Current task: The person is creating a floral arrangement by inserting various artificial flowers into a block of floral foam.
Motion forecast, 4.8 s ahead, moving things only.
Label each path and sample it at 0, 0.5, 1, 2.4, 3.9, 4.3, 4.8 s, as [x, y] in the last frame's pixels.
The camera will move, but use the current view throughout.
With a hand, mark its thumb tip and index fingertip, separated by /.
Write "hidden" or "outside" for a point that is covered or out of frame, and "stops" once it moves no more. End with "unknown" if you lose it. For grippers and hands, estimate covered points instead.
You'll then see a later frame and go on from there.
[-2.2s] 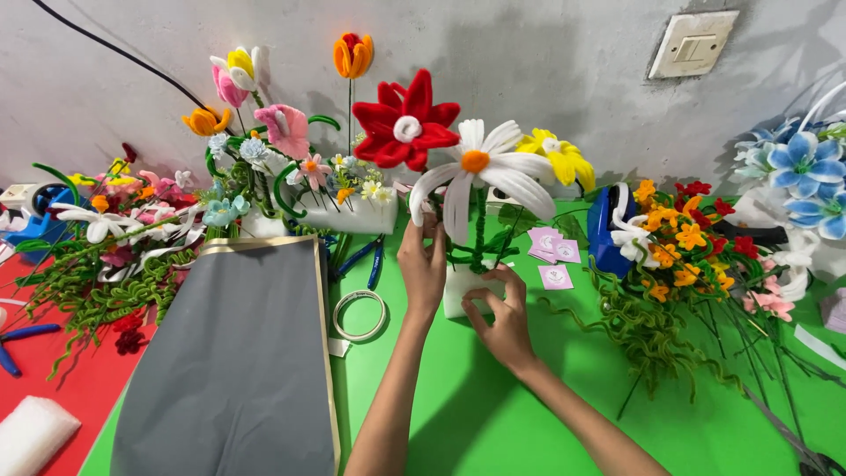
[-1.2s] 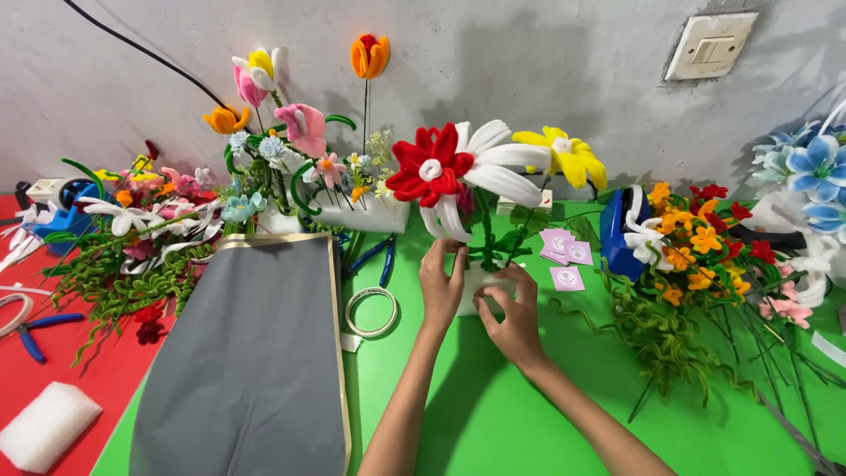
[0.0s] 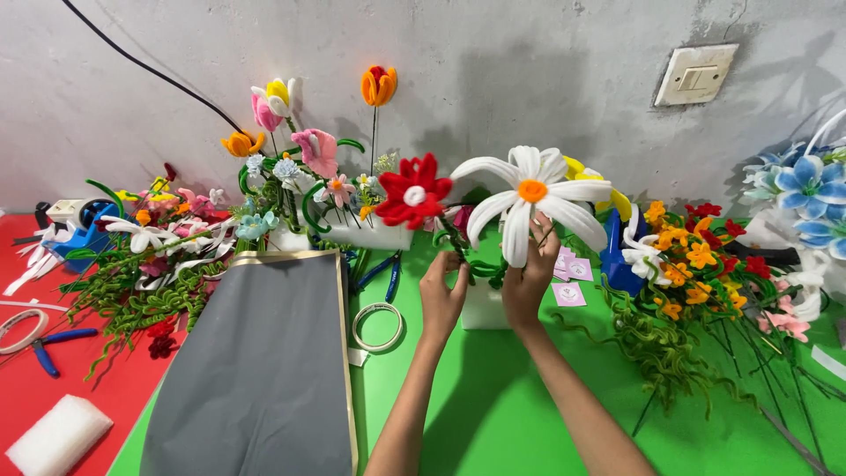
large white daisy: [531, 190] [509, 186] [507, 180] [498, 170] stops
small white daisy: [642, 254] [642, 254] [642, 254] [642, 254] [686, 198] [714, 256] [607, 222]
left hand: [465, 265]/[462, 260] [466, 266]/[464, 260] [468, 267]/[466, 265] [477, 291]/[472, 278] [485, 307]/[474, 283] [491, 311]/[475, 280] [492, 313]/[477, 280]
right hand: [508, 239]/[512, 238] [510, 235]/[501, 246] [513, 230]/[502, 243] [489, 300]/[513, 279] [743, 305]/[745, 303] [599, 294]/[595, 293] [530, 269]/[526, 268]

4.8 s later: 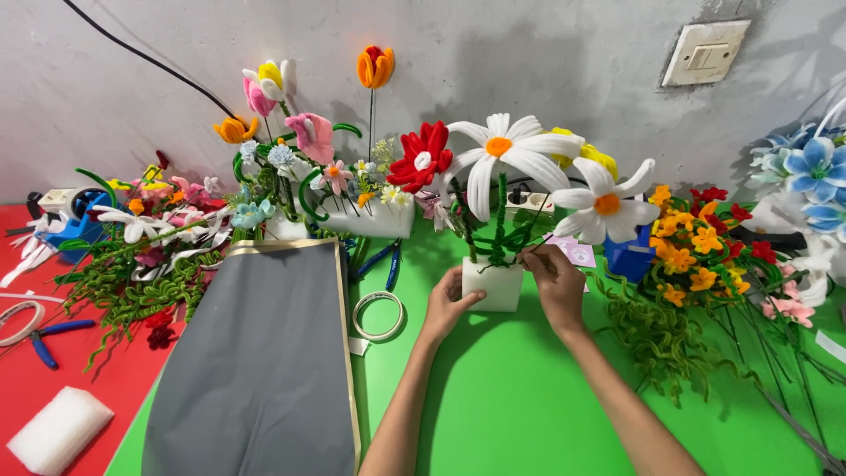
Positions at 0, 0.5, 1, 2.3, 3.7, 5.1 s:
small white daisy: [607, 205] [581, 206] [567, 207] [554, 220] [533, 204] [533, 204]
orange blossom sprig: [687, 249] [687, 249] [687, 249] [687, 249] [690, 238] [665, 235]
right hand: [528, 253]/[524, 252] [522, 255]/[518, 253] [514, 264]/[514, 267] [512, 265]/[514, 263] [680, 273]/[689, 257] [675, 272]/[711, 256]

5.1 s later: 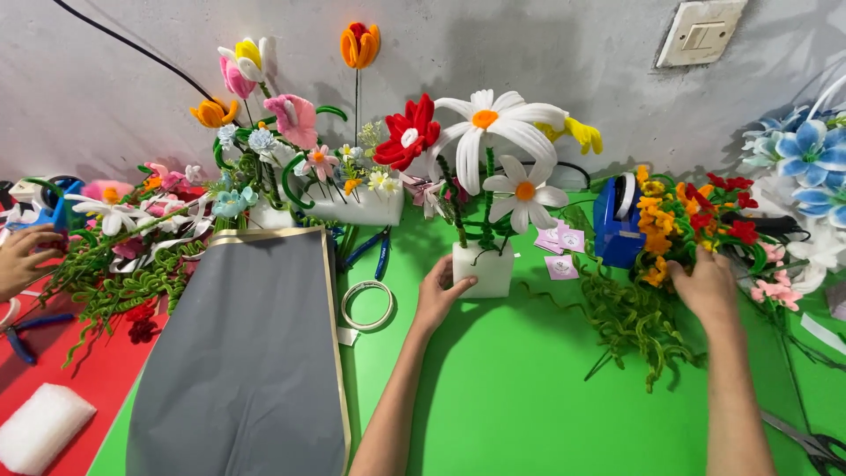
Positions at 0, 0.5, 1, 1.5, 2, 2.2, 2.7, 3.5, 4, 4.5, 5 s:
white foam block base: [482, 270] [483, 270] [482, 270] [482, 270] [482, 271] [482, 271] [471, 286] [470, 278] stops
small white daisy: [816, 249] [816, 249] [816, 249] [820, 247] [825, 240] [819, 224] [450, 249] [460, 208] [459, 185] [461, 194] [455, 212]
right hand: [667, 260]/[703, 244] [652, 260]/[688, 240] [736, 245]/[749, 242] [748, 271]/[743, 259] [802, 259]/[810, 257] [769, 226]/[770, 222] [469, 280]/[472, 283] [475, 253]/[464, 249] [467, 233]/[463, 236] [467, 238]/[465, 238] [467, 252]/[466, 253]

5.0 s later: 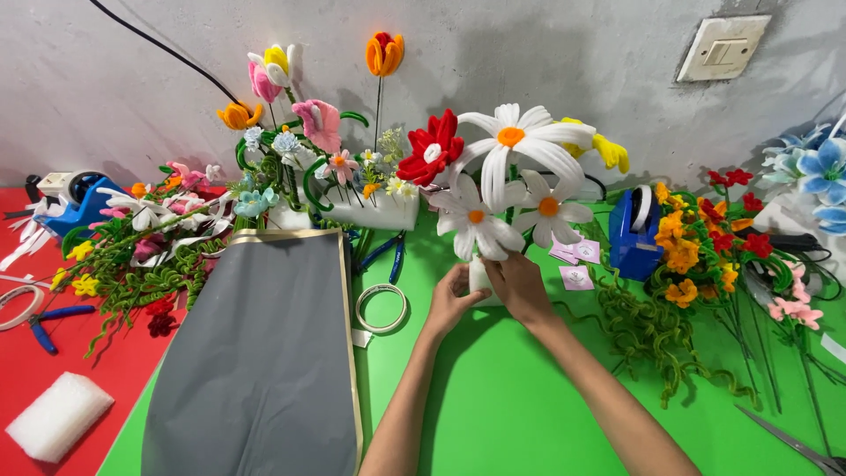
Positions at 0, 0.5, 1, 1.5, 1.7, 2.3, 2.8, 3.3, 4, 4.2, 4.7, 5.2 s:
yellow blossom sprig: hidden hidden hidden hidden hidden hidden hidden [729, 252] [729, 252] [729, 252] [729, 252] [745, 272]
orange blossom sprig: [678, 245] [678, 245] [678, 245] [678, 245] [678, 245] [678, 245] [678, 245] [678, 245] [724, 205] [747, 191] [690, 233] [712, 239]
left hand: [493, 296]/[481, 267] [493, 295]/[480, 270] [495, 296]/[481, 273] [497, 296]/[481, 272] [497, 295]/[482, 269] [492, 289]/[483, 259] [489, 285]/[474, 258] [478, 281]/[467, 250] [478, 282]/[463, 249] [477, 281]/[464, 249] [478, 281]/[466, 250] [478, 282]/[470, 255]
right hand: [486, 257]/[484, 257] [483, 257]/[485, 248] [480, 259]/[490, 241] [482, 260]/[495, 235] [483, 259]/[496, 244] [519, 279]/[521, 259] [569, 273]/[555, 253] [707, 289]/[717, 289] [739, 269]/[741, 279] [759, 261]/[753, 266] [687, 267]/[689, 263] [718, 286]/[708, 292]

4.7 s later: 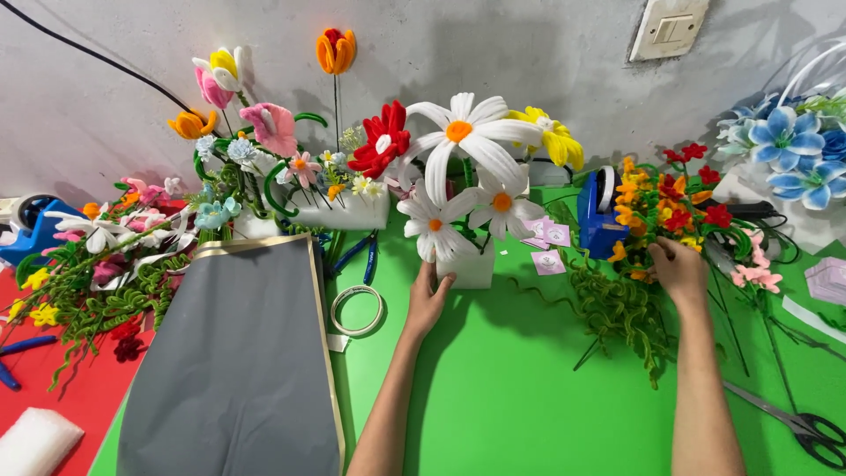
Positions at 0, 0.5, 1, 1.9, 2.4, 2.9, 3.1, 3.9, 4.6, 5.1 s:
white foam block base: [465, 267] [467, 267] [467, 267] [467, 268] [466, 268] [469, 273] [475, 281] [475, 285] [469, 275] [468, 276]
red flower with white center: [382, 143] [382, 143] [382, 143] [382, 143] [382, 143] [387, 142] [397, 138] [525, 102] [545, 133] [540, 127]
large white daisy: [459, 131] [459, 131] [459, 131] [459, 131] [459, 131] [464, 141] [470, 146] [490, 132] [467, 133] [463, 131]
small white daisy: [502, 202] [502, 202] [502, 202] [502, 202] [502, 202] [503, 219] [504, 232] [434, 225] [499, 202] hidden
yellow blossom sprig: [690, 243] [677, 247] [675, 161] [701, 206] [753, 140] [643, 118] [569, 143] [595, 146] [618, 148] [527, 129]
left hand: [451, 274]/[438, 244] [451, 275]/[442, 248] [453, 275]/[443, 250] [452, 275]/[443, 251] [452, 275]/[442, 250] [450, 278]/[448, 267] [456, 280]/[455, 256] [486, 285]/[457, 255] [451, 283]/[445, 259] [448, 284]/[441, 258]
right hand: [652, 243]/[654, 238] [682, 259]/[674, 265] [700, 239]/[693, 236] [739, 250]/[736, 252] [756, 223]/[753, 224] [599, 223]/[594, 224] [541, 247]/[534, 246] [512, 270]/[507, 270] [538, 238]/[538, 240] [499, 231]/[497, 230]

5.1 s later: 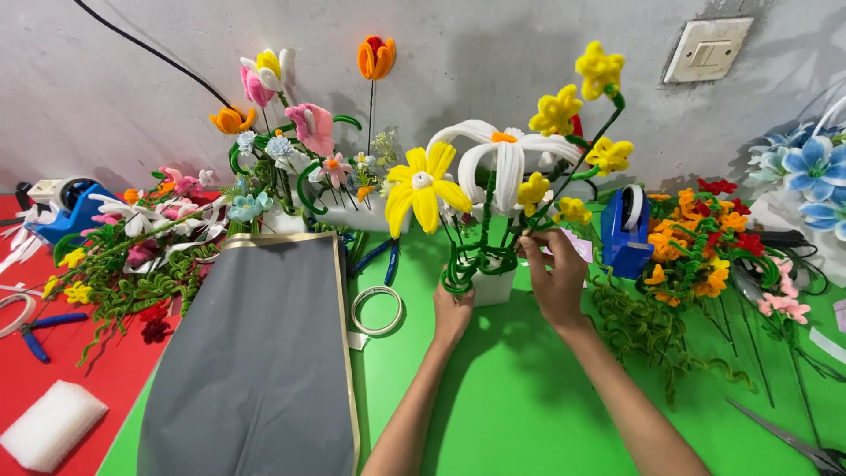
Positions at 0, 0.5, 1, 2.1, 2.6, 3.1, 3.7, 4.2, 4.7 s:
red flower with white center: [574, 132] [574, 132] [574, 132] [574, 132] [547, 115] [572, 131] stops
large white daisy: [502, 140] [502, 140] [502, 140] [502, 140] [476, 125] [492, 134] stops
yellow blossom sprig: [576, 139] [610, 147] [545, 141] [540, 150] [512, 131] [530, 142] stops
orange blossom sprig: [679, 238] [679, 238] [679, 238] [679, 238] [679, 238] [679, 238] [667, 215] [671, 236] [671, 236]
red blossom sprig: [728, 214] [728, 214] [728, 214] [728, 214] [728, 214] [728, 214] [728, 214] [726, 218] [738, 141]
right hand: [529, 239]/[527, 238] [537, 237]/[534, 234] [517, 240]/[515, 238] [510, 244]/[508, 249] [614, 214]/[603, 218] [672, 279]/[682, 288] [693, 255]/[696, 241] [740, 289]/[723, 285] [775, 244]/[756, 265]

